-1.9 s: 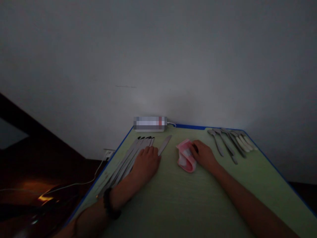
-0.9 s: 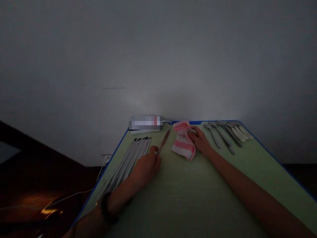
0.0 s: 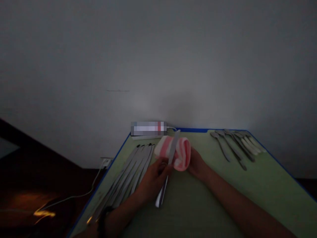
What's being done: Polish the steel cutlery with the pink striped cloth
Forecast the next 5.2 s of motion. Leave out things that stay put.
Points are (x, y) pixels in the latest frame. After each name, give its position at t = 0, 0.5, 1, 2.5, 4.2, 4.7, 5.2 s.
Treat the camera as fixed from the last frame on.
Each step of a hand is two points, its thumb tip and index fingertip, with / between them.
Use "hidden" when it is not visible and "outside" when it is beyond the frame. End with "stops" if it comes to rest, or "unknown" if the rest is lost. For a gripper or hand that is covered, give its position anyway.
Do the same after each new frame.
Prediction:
pink and white striped cloth: (175, 152) (180, 146) (174, 144) (180, 143) (179, 145) (175, 150) hidden
steel table knife: (168, 165) (181, 162) (177, 151) (179, 159) (182, 156) (181, 155) (179, 158)
left hand: (172, 165)/(173, 165) (178, 176)/(181, 166) (170, 165)/(171, 157) (174, 169)/(175, 178) (174, 170)/(176, 179) (173, 170)/(173, 180) (175, 170)/(177, 177)
right hand: (182, 148)/(178, 147) (189, 140)/(180, 143) (181, 149)/(179, 147) (190, 140)/(184, 143) (188, 143)/(178, 147) (185, 145)/(183, 160) unknown

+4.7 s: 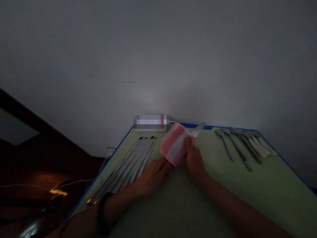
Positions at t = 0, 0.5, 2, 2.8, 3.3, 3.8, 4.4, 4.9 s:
pink and white striped cloth: (176, 143) hidden (184, 139) (184, 138) (182, 139) (182, 140) stops
left hand: (173, 163)/(172, 173) (174, 163)/(176, 171) (174, 172)/(181, 175) (175, 169)/(180, 159) (175, 172)/(179, 151) (175, 173)/(178, 151) (175, 173)/(177, 150) (173, 178)/(181, 159)

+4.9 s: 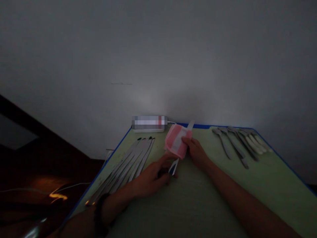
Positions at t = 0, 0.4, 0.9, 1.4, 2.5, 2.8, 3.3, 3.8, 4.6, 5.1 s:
pink and white striped cloth: (178, 141) (176, 141) (182, 135) (179, 137) (184, 133) (183, 134) (182, 134) (182, 134) (181, 135) (188, 133)
left hand: (170, 177)/(178, 158) (171, 177)/(178, 170) (172, 179)/(175, 179) (171, 164)/(170, 158) (174, 170)/(175, 168) (173, 170)/(175, 168) (173, 168)/(175, 169) (174, 169)/(176, 169) (173, 168)/(175, 161) (172, 174)/(176, 176)
right hand: (183, 138)/(179, 142) (181, 139)/(178, 143) (191, 132)/(185, 132) (185, 136)/(180, 137) (192, 130)/(187, 130) (191, 131)/(186, 130) (190, 131)/(185, 131) (191, 131)/(185, 131) (189, 132)/(183, 133) (197, 129)/(191, 128)

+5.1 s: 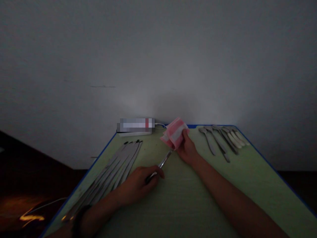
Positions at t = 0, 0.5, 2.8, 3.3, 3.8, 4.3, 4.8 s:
pink and white striped cloth: (175, 134) (169, 136) (183, 131) (160, 144) (181, 132) (171, 139) (159, 147)
left hand: (158, 176)/(163, 178) (160, 176)/(164, 176) (160, 177)/(165, 181) (159, 172)/(163, 177) (156, 176)/(163, 161) (161, 179)/(170, 179) (161, 170)/(161, 183)
right hand: (183, 130)/(177, 128) (177, 131)/(171, 132) (192, 128)/(183, 137) (172, 138)/(171, 152) (189, 128)/(184, 132) unknown

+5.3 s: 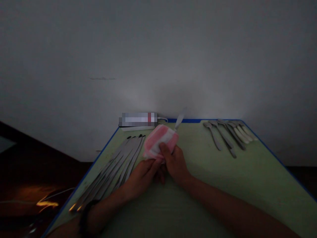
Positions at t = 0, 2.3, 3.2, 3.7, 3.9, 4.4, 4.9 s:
pink and white striped cloth: (160, 143) hidden (193, 124) (171, 139) (188, 124) (167, 144) (196, 122)
steel table knife: (168, 145) (177, 148) (182, 147) (174, 148) (180, 149) (171, 151) (179, 152)
left hand: (163, 161)/(163, 180) (166, 173)/(169, 178) (170, 173)/(172, 175) (169, 169)/(168, 180) (170, 174)/(165, 188) (165, 166)/(164, 178) (167, 172)/(160, 189)

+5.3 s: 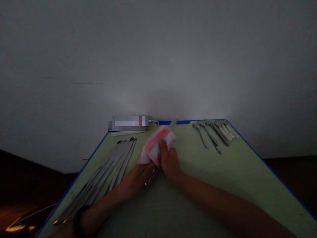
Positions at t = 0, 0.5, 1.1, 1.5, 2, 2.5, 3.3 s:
pink and white striped cloth: (158, 144) (155, 147) (183, 122) (179, 129) (179, 132) (168, 148) (168, 148)
steel table knife: (161, 151) (164, 145) (172, 147) (169, 151) (148, 153) (169, 148) (197, 142)
left hand: (156, 162)/(154, 179) (157, 168)/(158, 185) (159, 174)/(151, 193) (158, 167)/(160, 177) (136, 170)/(137, 183) (170, 158)/(171, 162) (196, 161)/(197, 153)
right hand: (161, 142)/(159, 157) (157, 149)/(155, 163) (189, 118)/(184, 130) (182, 125)/(181, 138) (178, 126)/(178, 139) (187, 140)/(180, 149) (197, 141)/(197, 144)

